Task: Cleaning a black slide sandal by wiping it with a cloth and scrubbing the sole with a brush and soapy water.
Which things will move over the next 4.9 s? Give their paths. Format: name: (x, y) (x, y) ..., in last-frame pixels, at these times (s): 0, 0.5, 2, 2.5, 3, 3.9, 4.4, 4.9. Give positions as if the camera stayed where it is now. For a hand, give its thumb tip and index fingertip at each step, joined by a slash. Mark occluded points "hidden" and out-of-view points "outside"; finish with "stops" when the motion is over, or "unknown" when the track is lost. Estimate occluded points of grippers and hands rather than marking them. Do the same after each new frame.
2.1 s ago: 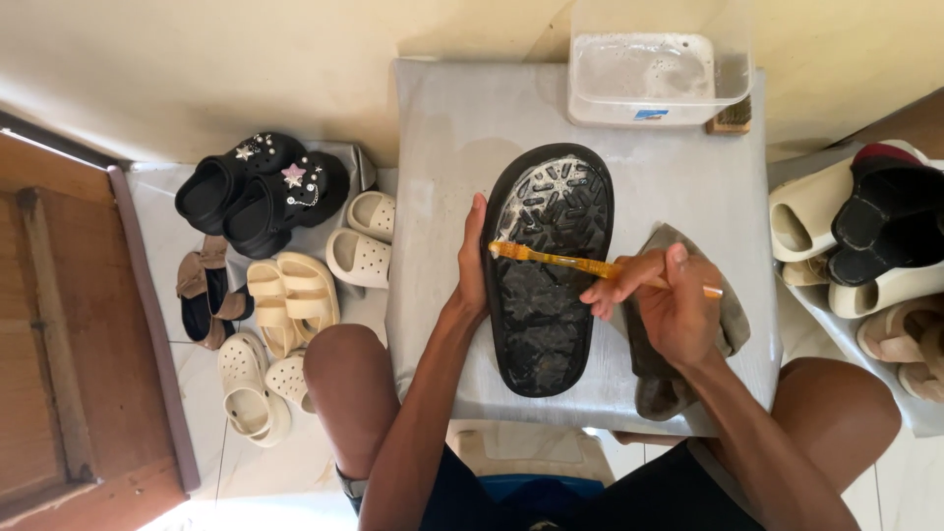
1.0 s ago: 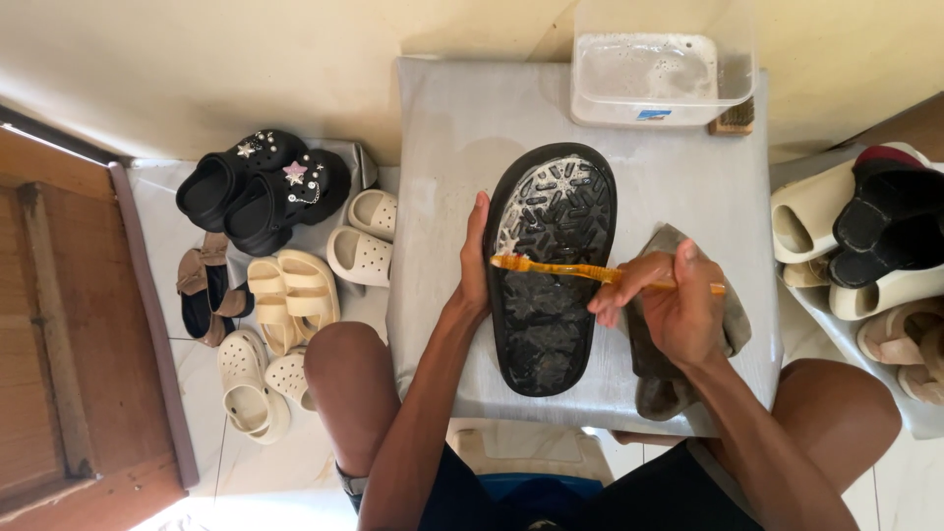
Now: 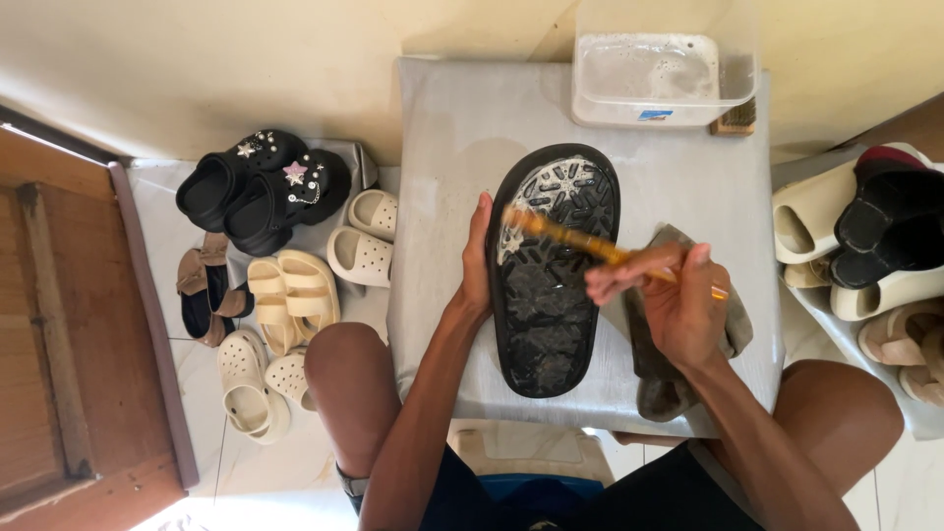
orange toothbrush: (612, 254) (618, 249) (614, 267) (611, 268) (619, 262) (623, 258) (627, 256) (629, 270)
right hand: (709, 247)/(619, 280) (715, 245)/(627, 282) (701, 245)/(631, 298) (694, 247)/(628, 300) (711, 246)/(631, 292) (713, 242)/(635, 288) (723, 238)/(648, 290) (725, 236)/(656, 300)

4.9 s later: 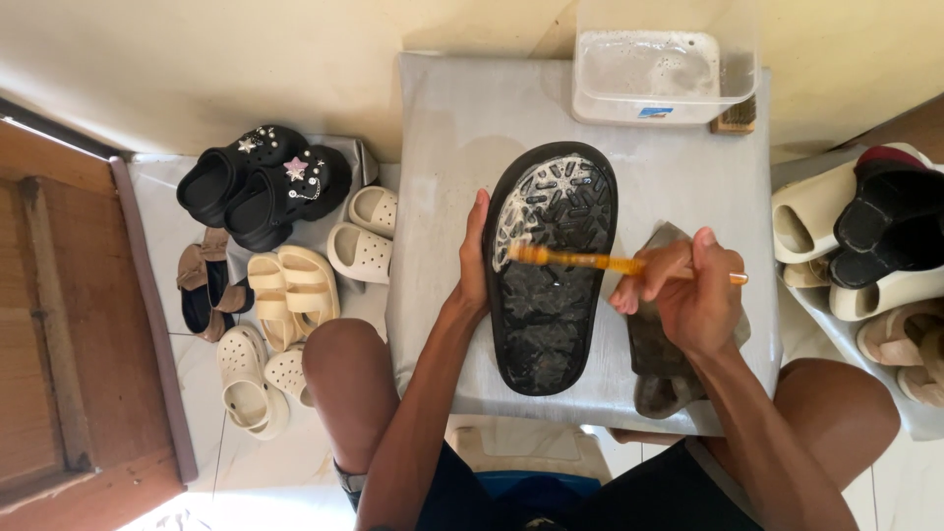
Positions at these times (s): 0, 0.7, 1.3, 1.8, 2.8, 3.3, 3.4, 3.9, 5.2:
orange toothbrush: (625, 265) (620, 249) (612, 255) (610, 268) (608, 260) (610, 266) (614, 270) (620, 245) (623, 256)
right hand: (721, 230)/(652, 295) (713, 234)/(644, 280) (694, 240)/(632, 290) (691, 240)/(630, 299) (699, 237)/(620, 288) (691, 240)/(626, 303) (696, 238)/(625, 294) (711, 238)/(627, 277) (710, 229)/(632, 282)

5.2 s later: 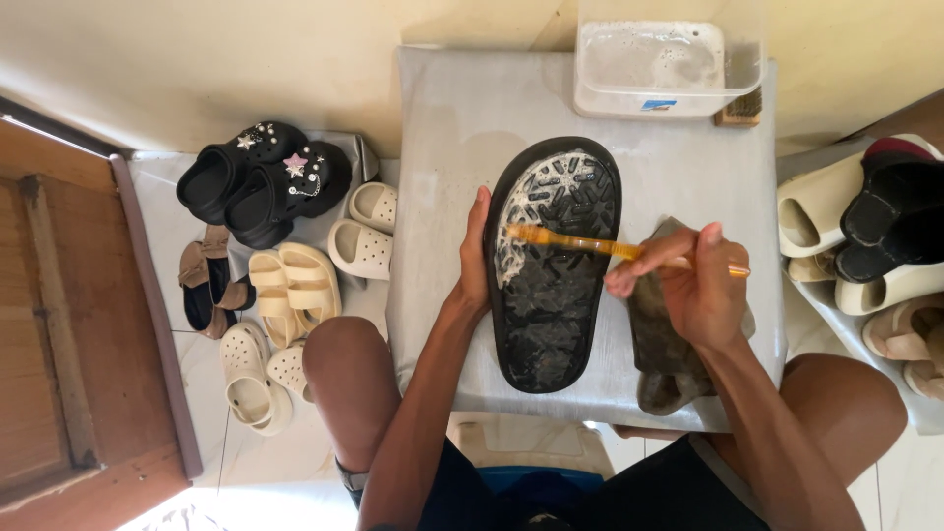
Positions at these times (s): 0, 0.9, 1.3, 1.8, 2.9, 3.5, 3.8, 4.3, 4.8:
orange toothbrush: (627, 251) (633, 234) (630, 236) (633, 232) (628, 231) (636, 229) (599, 279) (620, 250) (620, 256)
right hand: (718, 223)/(637, 277) (729, 222)/(649, 269) (718, 227)/(639, 268) (731, 225)/(647, 262) (720, 229)/(641, 273) (739, 229)/(651, 268) (675, 246)/(615, 313) (719, 230)/(636, 280) (713, 228)/(636, 290)

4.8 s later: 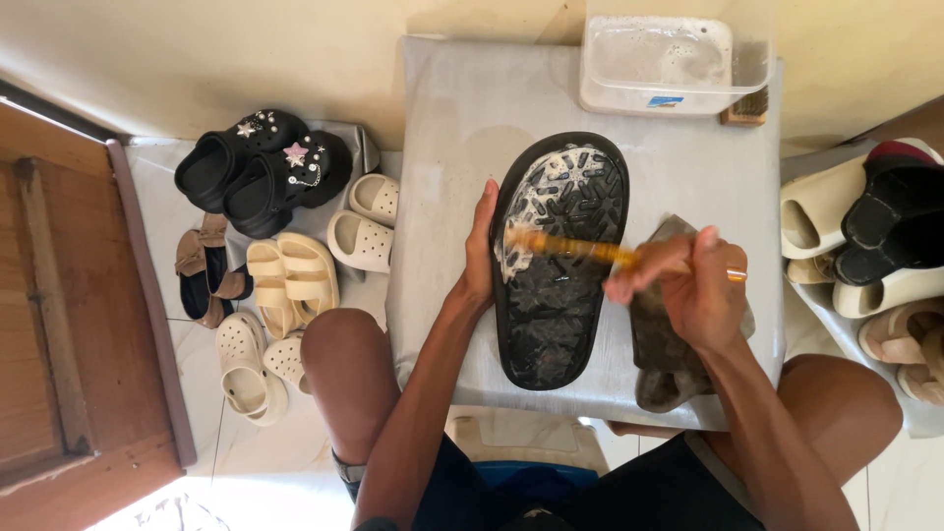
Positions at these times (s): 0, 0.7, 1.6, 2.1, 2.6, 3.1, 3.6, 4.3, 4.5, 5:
orange toothbrush: (624, 255) (626, 266) (637, 267) (646, 257) (647, 235) (658, 222) (662, 223) (662, 222) (665, 232) (667, 216)
left hand: (487, 174)/(538, 170) (483, 174)/(536, 169) (488, 178)/(547, 172) (492, 175)/(554, 170) (492, 178)/(550, 168) (489, 180)/(546, 170) (491, 177)/(545, 169) (492, 183)/(552, 179) stops
right hand: (718, 228)/(640, 289) (709, 227)/(633, 292) (730, 224)/(656, 296) (738, 221)/(660, 282) (757, 217)/(664, 258) (766, 214)/(676, 252) (770, 213)/(682, 255) (770, 225)/(674, 252) (771, 225)/(680, 260) (770, 217)/(678, 248)

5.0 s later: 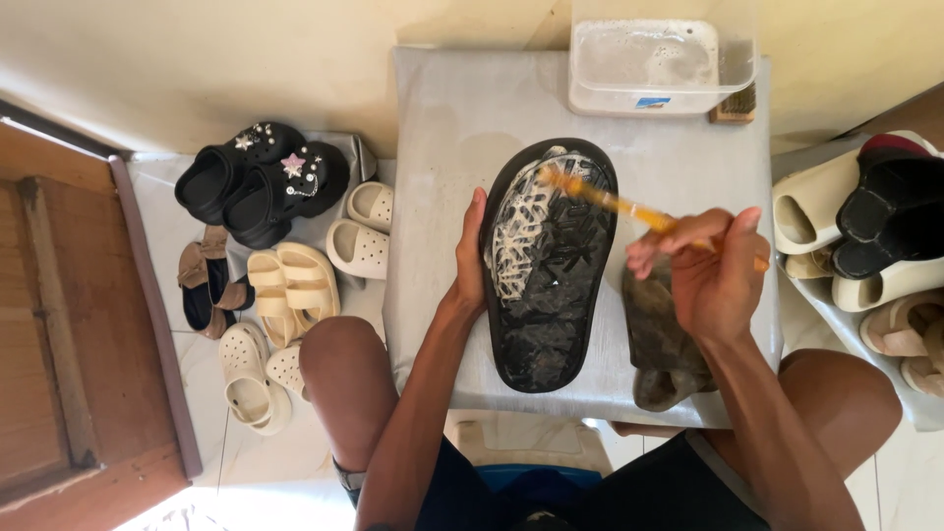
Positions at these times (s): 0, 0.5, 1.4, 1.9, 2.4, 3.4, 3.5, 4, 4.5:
orange toothbrush: (652, 218) (655, 222) (660, 238) (661, 229) (642, 232) (647, 254) (648, 273) (655, 253) (670, 217)
right hand: (752, 217)/(664, 249) (760, 213)/(667, 254) (769, 210)/(682, 262) (768, 212)/(679, 260) (740, 219)/(658, 260) (740, 220)/(667, 282) (719, 222)/(672, 299) (753, 218)/(675, 275) (775, 210)/(684, 249)

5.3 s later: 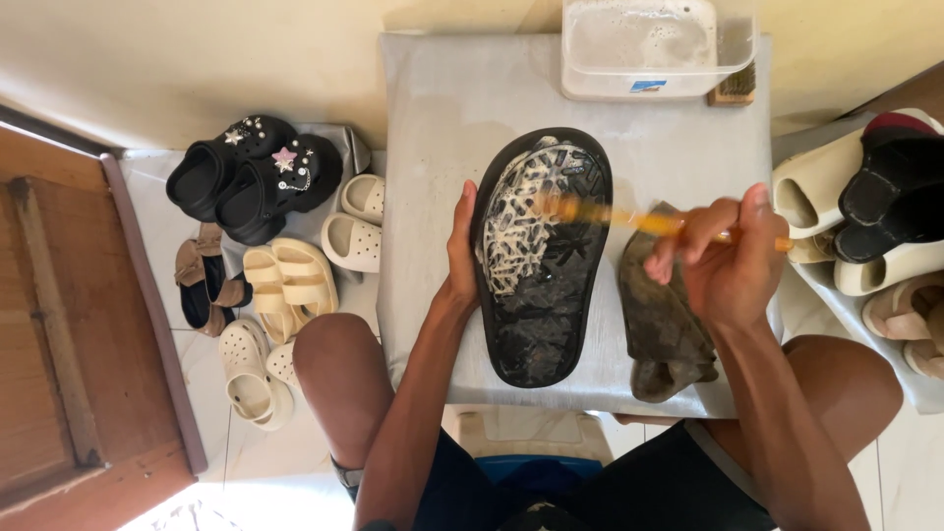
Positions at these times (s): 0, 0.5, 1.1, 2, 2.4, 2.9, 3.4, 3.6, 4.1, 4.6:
orange toothbrush: (661, 224) (685, 213) (690, 220) (688, 213) (685, 210) (684, 206) (691, 209) (700, 195) (701, 203) (709, 213)
right hand: (762, 191)/(690, 263) (799, 185)/(714, 252) (795, 175)/(726, 257) (806, 174)/(728, 252) (801, 175)/(721, 248) (814, 176)/(723, 245) (814, 178)/(732, 252) (821, 174)/(728, 238) (819, 170)/(739, 249) (825, 173)/(752, 255)

